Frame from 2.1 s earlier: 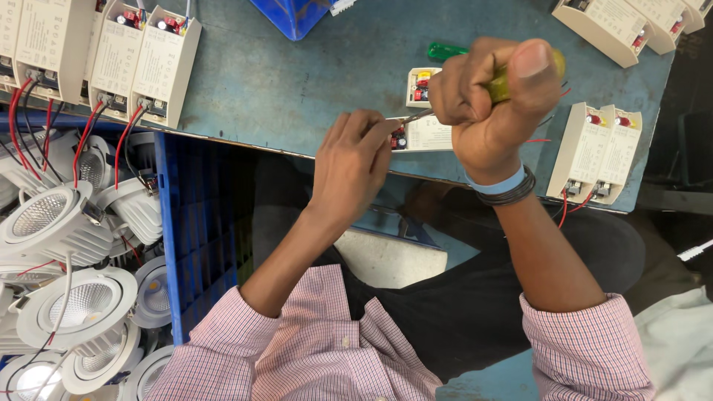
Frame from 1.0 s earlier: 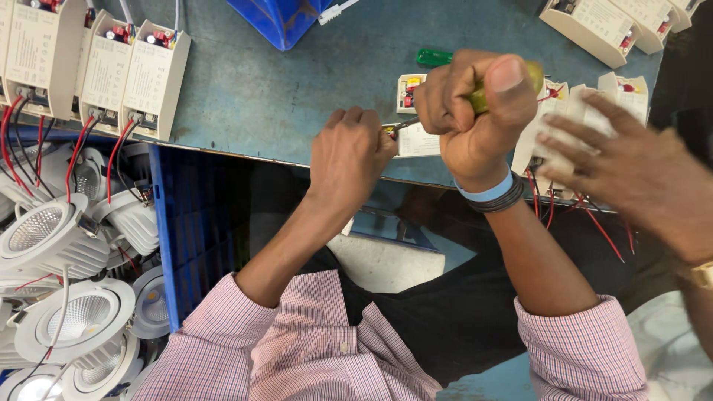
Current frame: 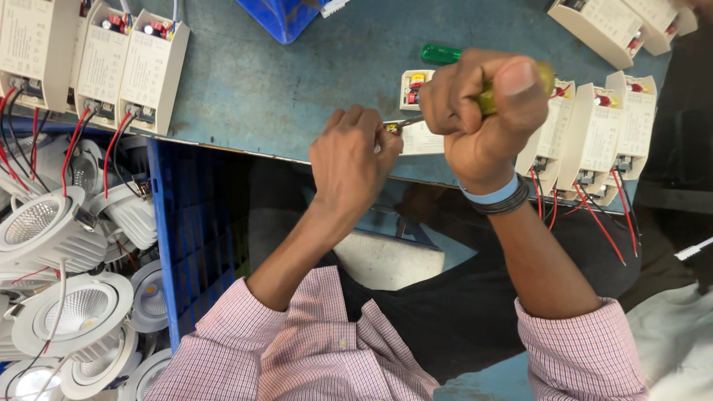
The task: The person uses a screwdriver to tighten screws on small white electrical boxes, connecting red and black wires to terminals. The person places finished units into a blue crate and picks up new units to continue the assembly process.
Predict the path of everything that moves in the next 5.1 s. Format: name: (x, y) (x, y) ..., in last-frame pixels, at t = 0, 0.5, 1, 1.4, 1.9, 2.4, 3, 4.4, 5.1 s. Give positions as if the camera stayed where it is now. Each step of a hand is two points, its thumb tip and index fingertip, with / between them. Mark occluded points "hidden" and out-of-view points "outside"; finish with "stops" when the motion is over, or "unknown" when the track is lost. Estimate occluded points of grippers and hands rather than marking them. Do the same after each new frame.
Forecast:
yellow-handled screwdriver: (475, 104) (534, 41) (537, 30) (543, 20) (552, 3) (547, 2) (552, 12) (522, 33) (532, 29)
short white cable with connector: hidden hidden hidden (349, 145) (354, 109) (351, 100) (353, 115) (339, 108) (332, 100)
left hand: (388, 133)/(377, 134) (407, 108)/(399, 102) (410, 94)/(404, 90) (413, 88)/(408, 79) (410, 91)/(414, 74) (409, 92)/(422, 69) (413, 80)/(407, 51) (401, 89)/(391, 94) (400, 89)/(387, 92)
right hand: (529, 75)/(484, 132) outside/(522, 85) outside/(530, 77) outside/(533, 69) outside/(543, 53) outside/(541, 52) outside/(546, 55) outside/(530, 66) outside/(546, 57)

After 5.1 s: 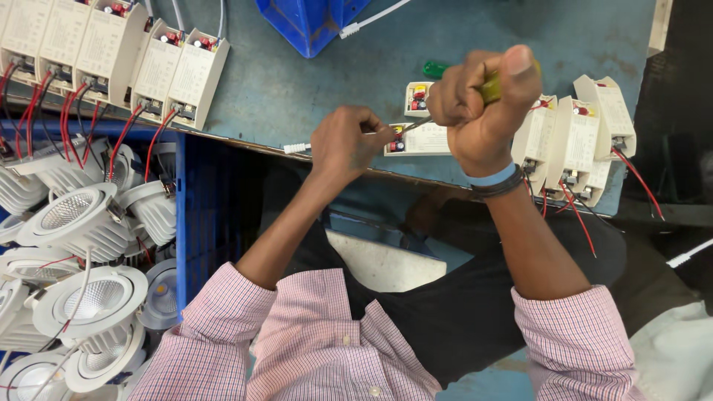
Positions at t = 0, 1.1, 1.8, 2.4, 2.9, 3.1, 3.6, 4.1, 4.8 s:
yellow-handled screwdriver: (470, 99) (468, 94) (480, 97) (475, 100) (478, 91) (561, 89) (624, 63) (605, 28) (607, 21)
white LED driver box: (428, 139) (428, 139) (428, 139) (428, 139) (428, 139) (428, 139) (307, 83) (84, 54) (88, 8)
short white cable with connector: (336, 140) (337, 141) (334, 145) (335, 146) (330, 143) (329, 141) (167, 115) outside hidden
left hand: (389, 132)/(379, 134) (393, 131)/(381, 135) (391, 125)/(383, 130) (388, 128)/(383, 129) (385, 124)/(378, 126) (390, 134)/(383, 109) (294, 143)/(259, 103) (36, 75)/outside (137, 28)/outside
right hand: (529, 55)/(485, 115) (526, 53)/(480, 111) (553, 55)/(490, 110) (535, 57)/(484, 115) (550, 43)/(483, 104) (704, 53)/(568, 108) (683, 13)/(663, 63) (609, 19)/(644, 30) outside

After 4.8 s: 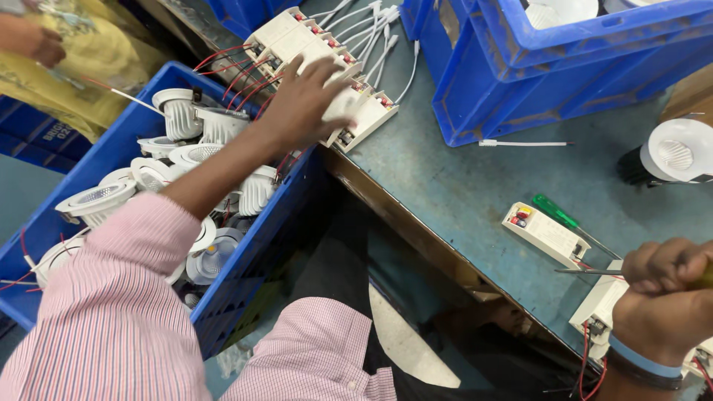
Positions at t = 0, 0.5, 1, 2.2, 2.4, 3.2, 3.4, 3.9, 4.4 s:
yellow-handled screwdriver: (652, 273) (638, 260) (604, 257) (559, 273) (559, 271) (562, 241) (567, 241) (550, 234) (572, 225)
white LED driver box: (338, 102) (346, 83) stops
white LED driver box: (546, 235) (546, 235) (546, 235) (510, 239) (508, 236) (523, 227) stops
short white cable with connector: (526, 144) (526, 144) (526, 144) (451, 181) (449, 203) (476, 216) (477, 214) (467, 215) (464, 205)
left hand: (350, 118)/(353, 81) (354, 127)/(351, 82) (415, 157)/(427, 132) (444, 206)/(449, 197) (473, 224)/(472, 214) (498, 211)/(499, 213) (501, 212)/(502, 214) (485, 208)/(483, 213) (479, 198)/(477, 207)
right hand: outside/(689, 275) (712, 225)/(656, 260) (569, 229)/(592, 235) (517, 258)/(531, 226) (518, 260)/(532, 227) (526, 212)/(521, 206) (526, 214)/(527, 211) (517, 211)/(508, 211) (547, 193)/(540, 197)

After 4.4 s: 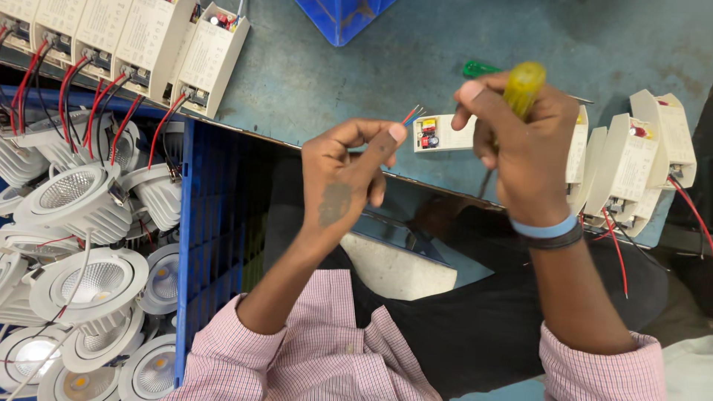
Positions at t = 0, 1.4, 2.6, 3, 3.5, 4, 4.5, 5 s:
yellow-handled screwdriver: (510, 120) (476, 131) (586, 72) (549, 85) (548, 86) (546, 85) (537, 89) (562, 84)
short white cable with connector: (384, 145) (366, 153) (366, 142) (368, 143) (368, 142) (369, 143) (372, 141) (374, 139)
left hand: (397, 130)/(401, 137) (414, 133)/(414, 121) (419, 128)/(419, 119) (417, 131)/(418, 122) (417, 127)/(417, 118) (417, 129)/(418, 119) (421, 127)/(421, 121) (427, 128)/(421, 124)
right hand: (471, 91)/(465, 98) (439, 112)/(433, 119) (711, 12)/(608, 77) (617, 41)/(559, 105) (616, 41)/(558, 106) (621, 40)/(556, 105) (556, 57)/(538, 106) (620, 44)/(564, 102)

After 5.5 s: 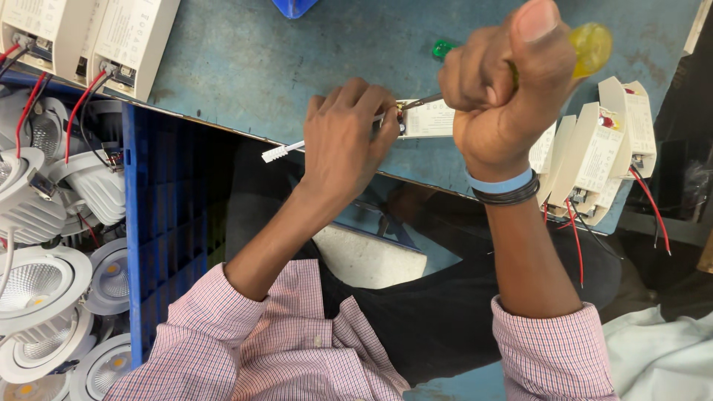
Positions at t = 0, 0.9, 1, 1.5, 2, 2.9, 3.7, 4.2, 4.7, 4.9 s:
yellow-handled screwdriver: (507, 78) (492, 81) (492, 80) (489, 73) (491, 75) (492, 71) (495, 67) (497, 68) (498, 66) (500, 56)
short white cable with connector: (332, 135) (352, 162) (348, 169) (373, 120) (363, 166) (367, 165) (360, 171) (371, 125) stops
left hand: (392, 115)/(388, 108) (387, 113)/(382, 105) (385, 113)/(382, 104) (388, 101)/(385, 96) (385, 109)/(386, 100) (383, 111)/(385, 103) (384, 117)/(377, 104) (391, 105)/(389, 94) (385, 106)/(382, 93) (386, 104)/(383, 91)
right hand: (547, 32)/(507, 96) (508, 29)/(496, 94) (506, 27)/(494, 95) (504, 16)/(492, 89) (505, 19)/(496, 79) (507, 22)/(490, 80) (506, 19)/(495, 89) (506, 16)/(492, 95) (510, 9)/(492, 82) (517, 8)/(501, 65)

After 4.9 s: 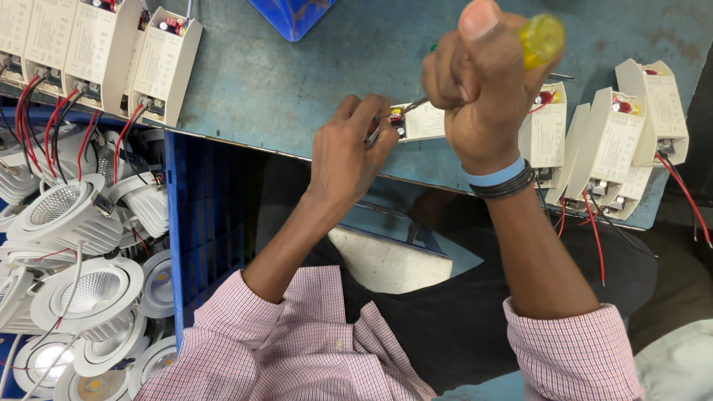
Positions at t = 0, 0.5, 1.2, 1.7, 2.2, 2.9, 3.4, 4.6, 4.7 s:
short white cable with connector: (372, 138) (373, 136) (376, 134) (377, 135) (375, 136) (353, 144) (337, 149) stops
right hand: (486, 30)/(484, 81) (498, 32)/(502, 32) (486, 27)/(480, 55) (476, 31)/(482, 84) (463, 29)/(478, 100) (463, 32)/(474, 102) (473, 27)/(481, 100) (490, 9)/(496, 85) (489, 13)/(495, 83)

